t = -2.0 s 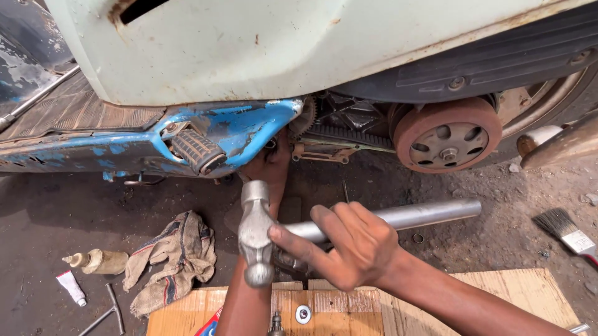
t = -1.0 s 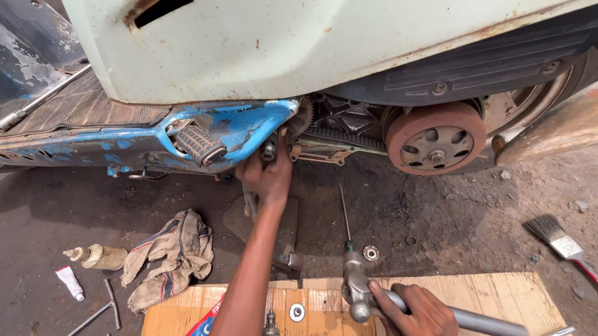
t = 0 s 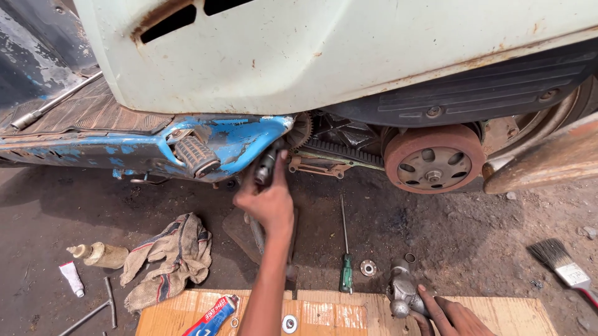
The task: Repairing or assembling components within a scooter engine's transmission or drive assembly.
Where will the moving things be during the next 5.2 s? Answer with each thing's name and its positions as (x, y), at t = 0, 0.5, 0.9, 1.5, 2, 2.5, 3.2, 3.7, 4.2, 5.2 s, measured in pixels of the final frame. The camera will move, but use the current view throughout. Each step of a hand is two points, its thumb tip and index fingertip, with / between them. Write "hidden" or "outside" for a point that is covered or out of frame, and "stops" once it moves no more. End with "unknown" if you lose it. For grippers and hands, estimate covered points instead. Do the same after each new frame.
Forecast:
steel ball-peen hammer: (432, 315) (390, 321) (387, 323) (346, 235) (342, 197) (350, 197) (345, 239) (346, 191) (350, 192) (492, 329)
steel tubular socket spanner: (267, 164) (255, 171) (261, 166) (274, 160) hidden hidden hidden hidden hidden (356, 297)
left hand: (282, 159)/(271, 153) (266, 144)/(244, 140) (276, 140)/(264, 136) (284, 142)/(271, 136) (291, 162)/(281, 152) (289, 154)/(279, 147) (293, 158)/(290, 152) (296, 163)/(292, 155) (294, 159)/(292, 151) (364, 301)/(354, 306)
right hand: (417, 314)/(422, 283) (406, 332)/(397, 306) (405, 333)/(394, 308) (302, 248)/(303, 212) (287, 216)/(281, 184) (291, 215)/(285, 183) (287, 249)/(269, 220) (296, 210)/(280, 186) (296, 203)/(281, 176) (450, 333)/(436, 302)

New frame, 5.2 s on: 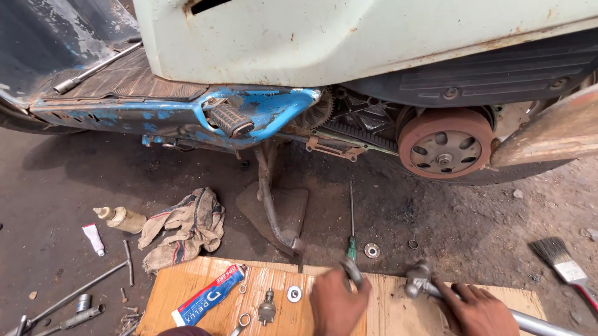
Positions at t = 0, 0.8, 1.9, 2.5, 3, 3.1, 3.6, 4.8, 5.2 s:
steel ball-peen hammer: (477, 308) (494, 319) (486, 316) stops
steel tubular socket spanner: (351, 272) (423, 333) (423, 333) hidden hidden hidden hidden hidden hidden
round notched metal washer: (372, 250) (372, 250) (368, 255) (369, 264) (365, 276) (362, 277) (354, 279) (282, 126) hidden
left hand: (359, 271)/(349, 275) outside/(271, 323) (231, 279)/(222, 274) (350, 291)/(350, 273) (365, 296)/(366, 278) (362, 297)/(363, 278) (358, 298)/(355, 278) (294, 129)/(283, 122) (300, 113)/(294, 105)
right hand: (437, 309)/(426, 281) (462, 284)/(468, 280) (370, 262)/(376, 249) (374, 270)/(372, 259) (374, 284)/(368, 269) (371, 287)/(365, 271) (365, 288)/(356, 272) (390, 308)/(391, 297) (385, 305)/(387, 293)

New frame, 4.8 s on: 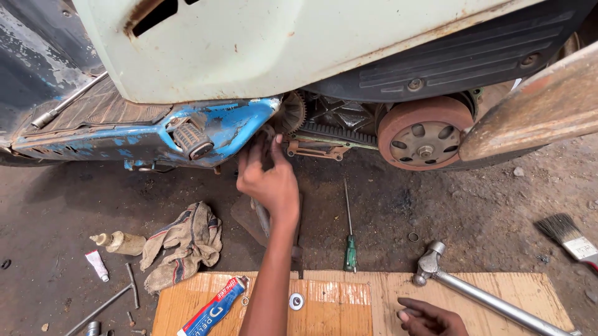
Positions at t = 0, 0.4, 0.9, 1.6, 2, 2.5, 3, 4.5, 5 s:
left hand: (276, 140)/(265, 133) (282, 122)/(275, 115) (286, 117)/(280, 113) (287, 117)/(279, 113) (283, 117)/(275, 112) (291, 119)/(279, 114) (287, 118)/(281, 114) (293, 126)/(277, 113) (295, 122)/(276, 122)

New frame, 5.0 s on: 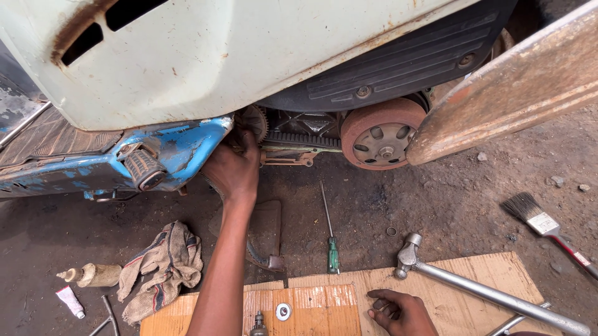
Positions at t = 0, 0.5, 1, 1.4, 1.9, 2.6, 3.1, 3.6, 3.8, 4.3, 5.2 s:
small thin metal ring: hidden hidden hidden (254, 174) (324, 299) stops
left hand: (246, 132)/(226, 133) (240, 140)/(214, 134) (234, 128)/(223, 124) (259, 180)/(245, 171) (315, 286)/(299, 265) (235, 133)/(222, 131) (231, 134)/(232, 126) (233, 129)/(221, 130) (235, 133)/(228, 131) (239, 180)/(221, 168) outside/(226, 334)
right hand: (369, 313)/(371, 296) (370, 315)/(371, 295) (370, 314)/(371, 295) (372, 312)/(373, 292) (374, 309)/(375, 290) (381, 307)/(378, 289) (382, 310)/(376, 289) (384, 309)/(375, 290) (381, 310)/(376, 289) (379, 306)/(376, 285) (370, 321)/(363, 302)

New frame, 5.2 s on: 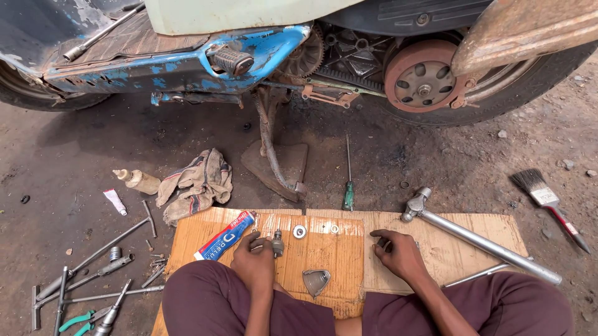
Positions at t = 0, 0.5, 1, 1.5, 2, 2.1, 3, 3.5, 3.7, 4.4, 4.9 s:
steel ball-peen hammer: (474, 239) (474, 239) (483, 245) (472, 233) (464, 231) (463, 232) (459, 237) (411, 198) (370, 149) (341, 139) (350, 113)
steel tubular socket spanner: (391, 237) (391, 237) (422, 256) (328, 119) (275, 73) (276, 73) (286, 76) (288, 77) (295, 79) hidden hidden
left hand: (262, 240)/(254, 233) (202, 217)/(193, 213) (428, 265)/(414, 266) (341, 121)/(328, 110) (290, 60)/(272, 56) (289, 57)/(273, 54) (298, 53)/(285, 47) (304, 54)/(289, 46) (309, 61)/(293, 50) (280, 97)/(276, 94) (266, 89)/(271, 81)
right hand: (377, 249)/(373, 234) (503, 212)/(503, 206) (436, 227)/(449, 216) (430, 217)/(442, 205) (428, 220)/(442, 208) (427, 220)/(442, 208) (431, 225)/(442, 212) (379, 188)/(384, 159) (342, 146)/(315, 119) (308, 125)/(280, 111) (311, 109)/(285, 88)

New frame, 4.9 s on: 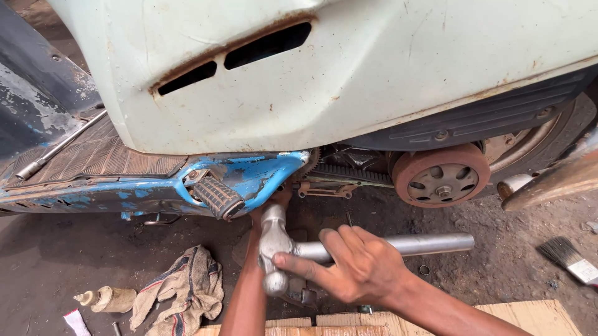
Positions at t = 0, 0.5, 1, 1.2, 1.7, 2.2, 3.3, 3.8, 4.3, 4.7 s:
steel ball-peen hammer: (355, 248) (360, 241) (357, 247) (354, 266) (353, 272) (355, 279) (521, 329) (506, 331) stops
left hand: (249, 188)/(255, 181) (272, 187)/(272, 177) (261, 179)/(255, 174) (261, 178)/(256, 171) (242, 186)/(253, 186) (243, 186)/(258, 174) outside (290, 179)/(273, 180) (299, 176)/(283, 172) (298, 188)/(276, 179)
right hand: (310, 258)/(276, 251) (326, 273)/(309, 268) (316, 256)/(284, 251) (311, 271)/(280, 263) (311, 280)/(275, 279) (306, 286)/(278, 286) (476, 319)/(482, 296) (473, 324)/(476, 306) (469, 319)/(474, 297) (467, 319)/(471, 298)

